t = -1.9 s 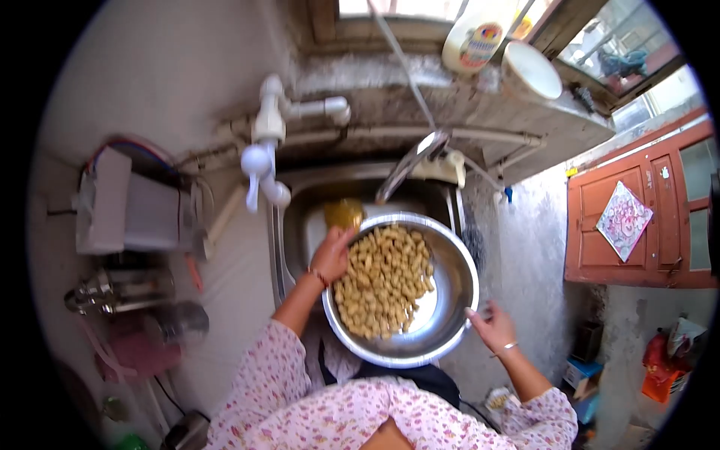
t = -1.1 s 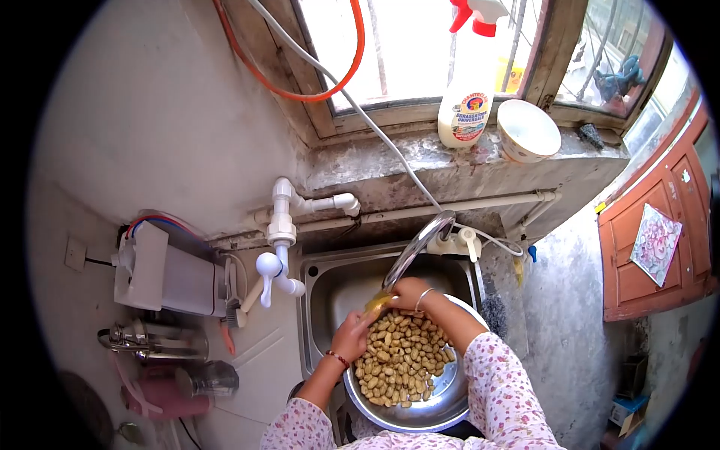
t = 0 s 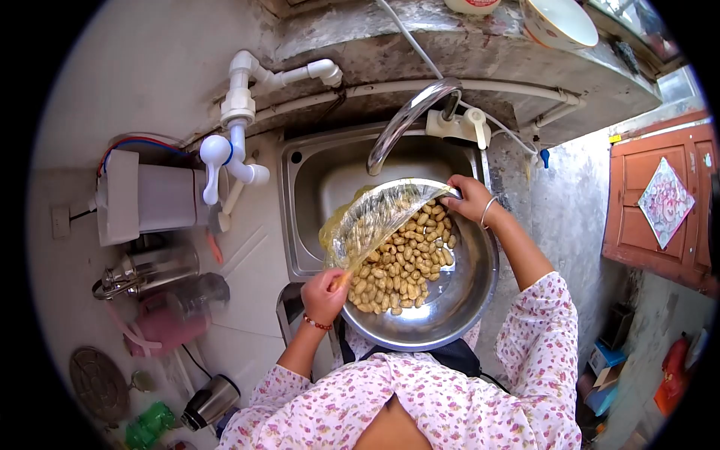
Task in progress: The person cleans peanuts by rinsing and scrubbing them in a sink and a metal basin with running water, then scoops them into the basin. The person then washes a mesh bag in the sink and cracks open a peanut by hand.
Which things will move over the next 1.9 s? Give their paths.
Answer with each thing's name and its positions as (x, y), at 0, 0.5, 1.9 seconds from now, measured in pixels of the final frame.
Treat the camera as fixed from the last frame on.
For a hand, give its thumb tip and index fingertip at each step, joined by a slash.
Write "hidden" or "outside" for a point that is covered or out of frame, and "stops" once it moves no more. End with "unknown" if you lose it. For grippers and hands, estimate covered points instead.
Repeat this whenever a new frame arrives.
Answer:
stainless steel basin: (416, 265) (411, 265) (411, 249)
yellow mesh bag: (366, 223) (366, 223) (342, 205)
pile of peanuts: (399, 256) (397, 260) (344, 230)
left hand: (346, 275)/(341, 273) (337, 266)/(332, 260) (306, 237)/(311, 230)

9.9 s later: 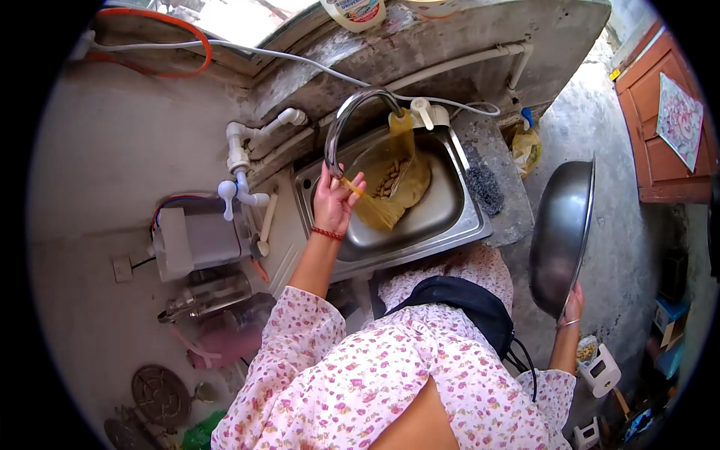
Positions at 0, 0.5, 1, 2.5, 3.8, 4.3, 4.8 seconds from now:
stainless steel basin: (561, 238) (568, 246) (567, 241) (499, 249) (489, 302) (404, 293) (398, 259)
yellow mesh bag: (394, 182) (390, 179) (390, 164) (392, 153) stops
single peanut in shell: hidden hidden hidden hidden (328, 321) (370, 336) (365, 340)
left hand: (347, 187)/(330, 161) (340, 178)/(299, 167) (352, 131)/(291, 101) (391, 209)/(391, 206) (326, 324)/(325, 319) (367, 338)/(367, 332) (363, 342)/(363, 337)
right hand: (566, 284)/(567, 273) (568, 290)/(569, 281) (569, 290)/(571, 278) (542, 286)/(549, 271) (552, 326)/(558, 311) (446, 288)/(455, 278) (427, 258)/(439, 255)

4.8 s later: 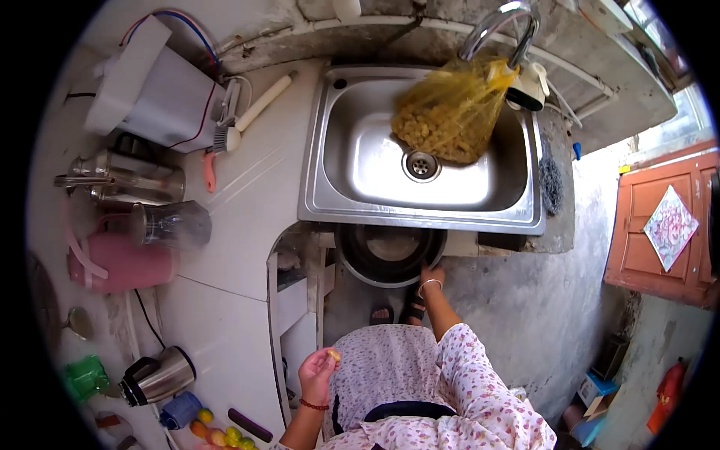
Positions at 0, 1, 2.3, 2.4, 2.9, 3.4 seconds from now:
stainless steel basin: (390, 250) (422, 258) (422, 258) (422, 258) (422, 258) hidden
single peanut in shell: (334, 355) (636, 410) (608, 447) (606, 448) outside (647, 428)
left hand: (332, 358)/(332, 350) (633, 415)/(629, 407) (606, 444)/(606, 446) (604, 447)/(604, 448) outside unknown
right hand: (422, 262)/(435, 262) (637, 422)/(646, 391) outside/(614, 446) outside/(611, 447) outside/(609, 449) unknown

